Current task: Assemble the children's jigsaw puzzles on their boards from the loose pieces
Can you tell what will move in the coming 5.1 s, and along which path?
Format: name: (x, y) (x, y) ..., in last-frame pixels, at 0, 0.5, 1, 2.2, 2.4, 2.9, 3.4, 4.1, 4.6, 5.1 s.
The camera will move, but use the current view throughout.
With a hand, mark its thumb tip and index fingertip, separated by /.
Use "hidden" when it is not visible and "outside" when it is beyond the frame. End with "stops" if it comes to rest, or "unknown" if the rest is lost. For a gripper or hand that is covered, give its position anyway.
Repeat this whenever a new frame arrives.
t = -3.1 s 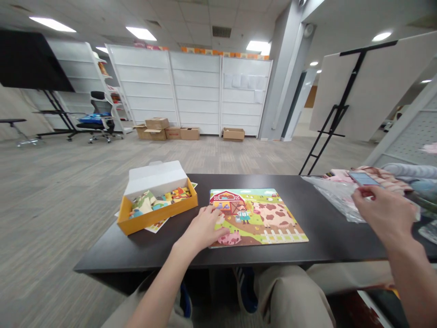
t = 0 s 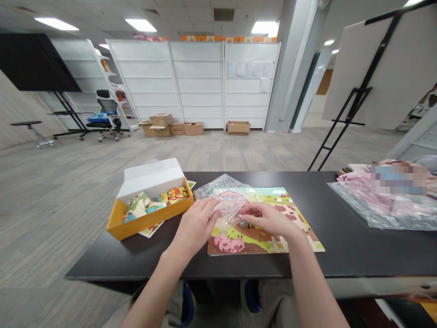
pink pig puzzle pieces: (227, 243) (227, 243) (227, 243) (231, 236) (231, 229) (227, 222) (231, 216) (228, 219) (238, 218) (243, 205)
left hand: (216, 212)/(220, 204) (207, 220)/(215, 216) (225, 252)/(226, 241) (216, 241)/(223, 242) (223, 234)/(225, 236) (230, 229)/(230, 232) (231, 229)/(228, 235) (232, 222)/(227, 224) (231, 225)/(231, 215) (215, 209)/(215, 210)
right hand: (240, 218)/(240, 219) (242, 230)/(243, 229) (238, 233)/(242, 236) (245, 241)/(240, 241) (239, 234)/(238, 232) (237, 218)/(238, 221) (241, 206)/(244, 207) (236, 221)/(233, 218) (241, 211)/(241, 217) (248, 199)/(248, 205)

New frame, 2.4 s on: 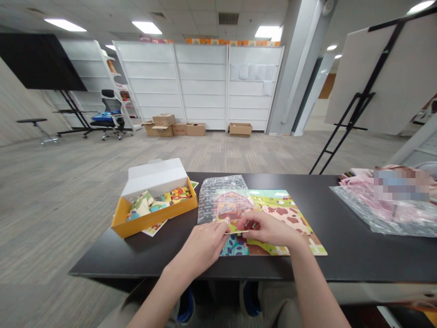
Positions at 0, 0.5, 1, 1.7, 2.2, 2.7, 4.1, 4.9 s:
pink pig puzzle pieces: (234, 231) (231, 223) (234, 217) (231, 220) (241, 220) (246, 207) (225, 201) (225, 201)
left hand: (226, 235)/(228, 237) (234, 229)/(233, 233) (235, 230)/(231, 235) (235, 224)/(231, 225) (234, 226)/(234, 216) (218, 210)/(218, 211) (234, 235)/(237, 224) (229, 232)/(220, 223)
right hand: (242, 236)/(241, 233) (241, 219)/(241, 222) (245, 208)/(247, 209) (240, 222)/(237, 219) (245, 212)/(245, 218) (252, 200)/(251, 206) (247, 229)/(243, 226) (249, 230)/(254, 230)

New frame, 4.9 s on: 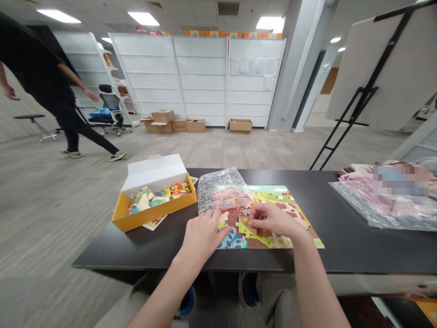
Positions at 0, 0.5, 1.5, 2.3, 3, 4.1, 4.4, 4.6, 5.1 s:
green and red barnyard puzzle pieces: (227, 220) (229, 219) (229, 219) (233, 220) (235, 221) (238, 221) (244, 217) (254, 213) (242, 218)
left hand: (228, 226)/(219, 217) (223, 224)/(220, 218) (222, 226)/(224, 220) (226, 226)/(225, 220) (228, 233)/(228, 222) (238, 224)/(241, 220) (237, 216)/(237, 213) (232, 231)/(234, 219) (228, 223)/(233, 212)
right hand: (248, 224)/(252, 225) (245, 224)/(249, 223) (242, 220)/(246, 221) (254, 214)/(256, 212) (243, 212)/(248, 213) (237, 237)/(246, 225) (244, 217)/(247, 214) (251, 207)/(255, 207) (244, 215)/(244, 214)

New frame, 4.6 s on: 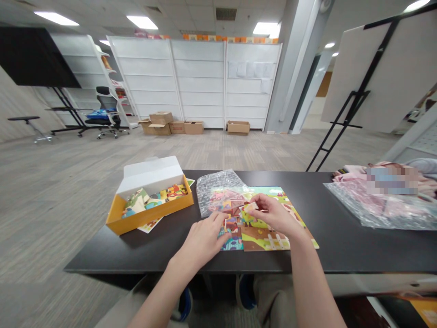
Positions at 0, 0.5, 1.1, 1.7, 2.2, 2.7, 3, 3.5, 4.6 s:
green and red barnyard puzzle pieces: (249, 214) (237, 219) (244, 207) (228, 199) stops
green and brown field puzzle pieces: (254, 241) (254, 241) (254, 241) (254, 241) (254, 241) (254, 241) (255, 239) (254, 229) (263, 217)
left hand: (228, 233)/(230, 220) (224, 225)/(229, 213) (219, 212)/(220, 212) (221, 215)/(225, 196) (225, 214)/(224, 203) (256, 249)/(251, 237) (255, 245)/(251, 236) (248, 233)/(246, 234) (257, 238)/(248, 228)
right hand: (247, 208)/(250, 209) (239, 216)/(240, 215) (247, 199)/(247, 200) (229, 207)/(227, 195) (258, 205)/(253, 203) (257, 217)/(260, 222) (256, 220)/(264, 227) (254, 222)/(262, 231) (268, 207)/(274, 216)

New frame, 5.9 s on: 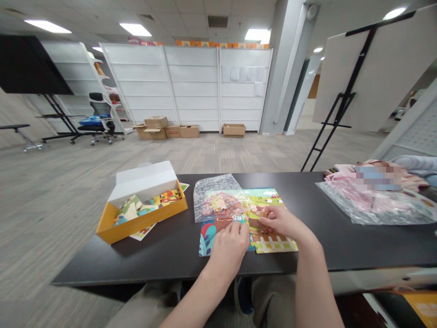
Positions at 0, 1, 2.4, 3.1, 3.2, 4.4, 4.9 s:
left hand: (241, 232)/(242, 236) (243, 235)/(243, 237) (246, 238)/(241, 229) (242, 234)/(243, 228) (242, 234)/(243, 228) (243, 236)/(243, 230) (239, 224)/(242, 225)
right hand: (257, 220)/(265, 219) (253, 214)/(257, 216) (256, 213)/(260, 216) (255, 215)/(260, 218) (255, 215)/(260, 218) (256, 216)/(259, 221) (264, 206)/(265, 216)

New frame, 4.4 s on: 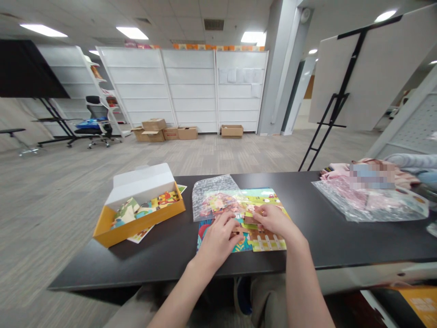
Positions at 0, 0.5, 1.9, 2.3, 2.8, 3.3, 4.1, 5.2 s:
green and brown field puzzle pieces: (251, 219) (253, 215) (259, 205) (257, 205) (237, 213) hidden hidden hidden
left hand: (240, 236)/(240, 230) (236, 225)/(239, 225) (242, 221)/(242, 208) (234, 220)/(241, 216) (239, 225)/(244, 216) (233, 243)/(241, 232) (238, 235)/(239, 221) (233, 261)/(237, 237)
right hand: (253, 216)/(256, 221) (261, 206)/(262, 215) (267, 201)/(264, 204) (258, 200)/(257, 201) (240, 206)/(236, 207) (253, 219)/(254, 217) (248, 218)/(244, 220) (253, 231)/(258, 225)

